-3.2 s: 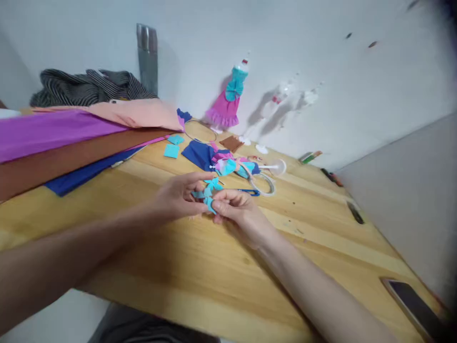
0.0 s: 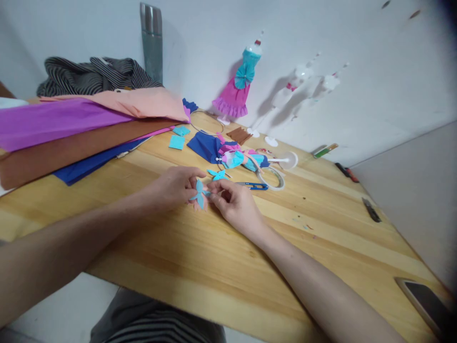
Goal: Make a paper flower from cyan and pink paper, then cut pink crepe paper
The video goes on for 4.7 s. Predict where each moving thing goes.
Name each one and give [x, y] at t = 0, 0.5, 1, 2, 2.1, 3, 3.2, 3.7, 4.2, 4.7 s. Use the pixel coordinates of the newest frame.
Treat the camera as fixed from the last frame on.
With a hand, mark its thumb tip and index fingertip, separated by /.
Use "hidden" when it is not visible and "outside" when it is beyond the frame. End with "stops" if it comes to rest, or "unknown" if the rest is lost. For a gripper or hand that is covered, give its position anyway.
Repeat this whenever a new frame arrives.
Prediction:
left hand: [195, 193]/[207, 181] [196, 193]/[207, 182] [196, 192]/[206, 179] [198, 191]/[205, 176] [197, 192]/[205, 176] [192, 187]/[201, 175] [191, 187]/[202, 176] [196, 191]/[208, 190] [196, 193]/[213, 173] [196, 193]/[212, 172]
right hand: [213, 195]/[206, 192] [214, 207]/[197, 207] [209, 205]/[205, 203] [215, 198]/[213, 204] [218, 196]/[217, 203] [213, 194]/[212, 199] [214, 193]/[212, 197] [214, 192]/[208, 193] [214, 192]/[217, 195] [215, 197]/[216, 204]

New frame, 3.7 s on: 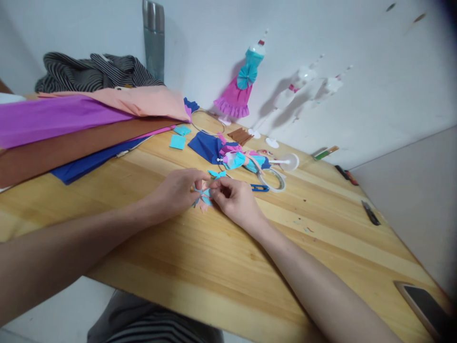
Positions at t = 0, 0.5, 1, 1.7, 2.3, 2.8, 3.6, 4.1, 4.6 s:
left hand: [197, 192]/[209, 191] [197, 194]/[214, 174] [196, 194]/[213, 173] [195, 193]/[213, 174] [199, 192]/[214, 179] [196, 192]/[213, 176] [196, 190]/[213, 173] [195, 183]/[206, 188] [197, 195]/[198, 210]
right hand: [215, 193]/[209, 194] [215, 193]/[218, 196] [216, 198]/[217, 206] [213, 194]/[220, 208] [220, 200]/[209, 200] [212, 199]/[210, 203] [212, 203]/[199, 204] [218, 196]/[208, 195] [219, 193]/[211, 194]

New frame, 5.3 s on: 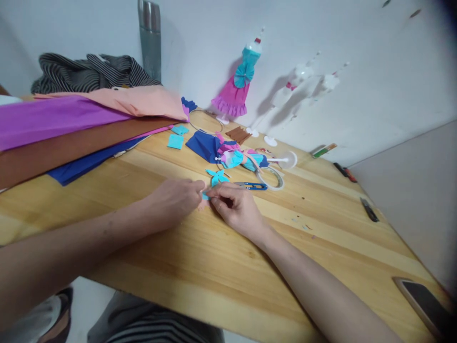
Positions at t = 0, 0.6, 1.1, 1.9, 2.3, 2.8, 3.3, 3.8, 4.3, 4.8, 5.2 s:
left hand: [197, 200]/[192, 206] [192, 196]/[195, 207] [190, 195]/[191, 206] [193, 193]/[199, 203] [192, 196]/[198, 207] [196, 198]/[193, 206] [198, 200]/[190, 207] [188, 191]/[197, 204] [182, 193]/[198, 208] [186, 183]/[195, 191] [195, 190]/[198, 201]
right hand: [215, 199]/[205, 201] [212, 200]/[200, 200] [207, 201]/[201, 204] [208, 203]/[201, 205] [210, 202]/[200, 204] [210, 202]/[201, 205] [218, 193]/[205, 181] [214, 199]/[201, 174] [214, 195]/[205, 175] [217, 191]/[210, 178] [223, 188]/[217, 176]

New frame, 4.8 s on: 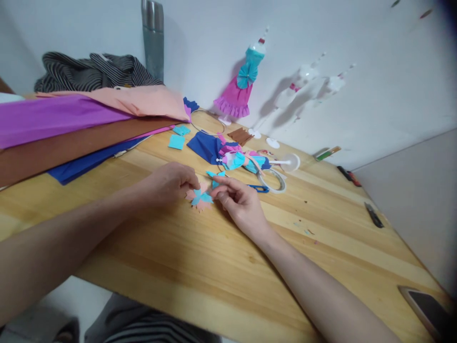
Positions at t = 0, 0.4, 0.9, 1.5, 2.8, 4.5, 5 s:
left hand: [186, 185]/[195, 192] [195, 192]/[198, 203] [189, 192]/[188, 204] [190, 193]/[188, 204] [186, 201]/[197, 214] [196, 205]/[194, 211] [192, 204]/[194, 212]
right hand: [217, 193]/[210, 180] [223, 190]/[218, 178] [213, 200]/[211, 208] [210, 206]/[207, 212] [211, 193]/[207, 197] [212, 202]/[197, 206] [213, 203]/[198, 207]

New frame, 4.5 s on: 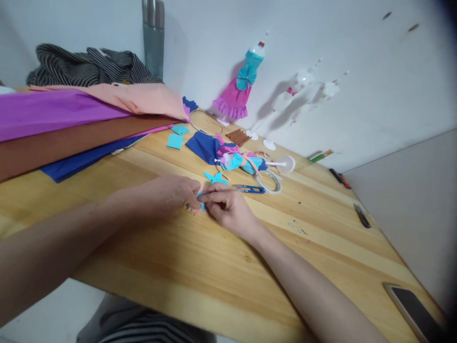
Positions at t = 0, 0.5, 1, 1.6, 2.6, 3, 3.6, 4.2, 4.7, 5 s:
white tape roll: [268, 182] [268, 182] [268, 182] [268, 182] [269, 180] [271, 180] [252, 185] [222, 181] [217, 190] [222, 188]
left hand: [195, 205]/[193, 211] [190, 204]/[193, 211] [185, 196]/[185, 208] [190, 169]/[187, 180] [204, 179]/[182, 196] [206, 172]/[194, 192] [206, 182]/[211, 180] [211, 190]/[223, 183] [213, 185]/[207, 192] [214, 187]/[203, 194]
right hand: [211, 202]/[195, 205] [211, 203]/[196, 206] [212, 202]/[197, 205] [238, 176]/[233, 176] [257, 190]/[256, 192] [272, 193]/[272, 194] [264, 203]/[264, 205] [231, 201]/[237, 210] [229, 203]/[232, 209] [236, 197]/[237, 198]

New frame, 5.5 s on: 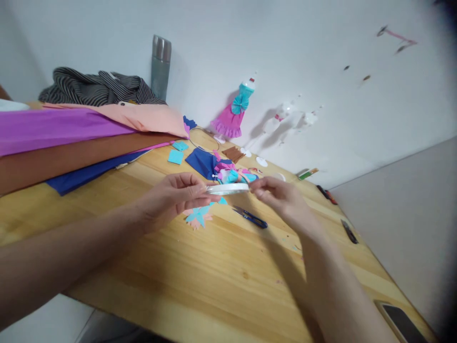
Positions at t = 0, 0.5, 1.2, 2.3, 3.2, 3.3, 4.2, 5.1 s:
white tape roll: [228, 189] [225, 176] [225, 177] [229, 181] [235, 186] [233, 186] [236, 203] hidden
blue thread snips: [251, 217] [254, 204] [226, 211] [220, 210] [237, 217] [240, 223] [276, 195] [239, 203]
left hand: [211, 188]/[203, 195] [210, 184]/[199, 186] [210, 185]/[201, 189] [213, 189]/[205, 195] [218, 206]/[208, 212] [217, 204]/[209, 210] [215, 205]/[204, 214] [209, 194]/[207, 196]
right hand: [250, 190]/[249, 192] [256, 217]/[256, 214] [226, 202]/[215, 222] [222, 201]/[214, 227] [237, 226]/[213, 203] [230, 231]/[211, 203] [258, 192]/[233, 188] [241, 205]/[233, 211]

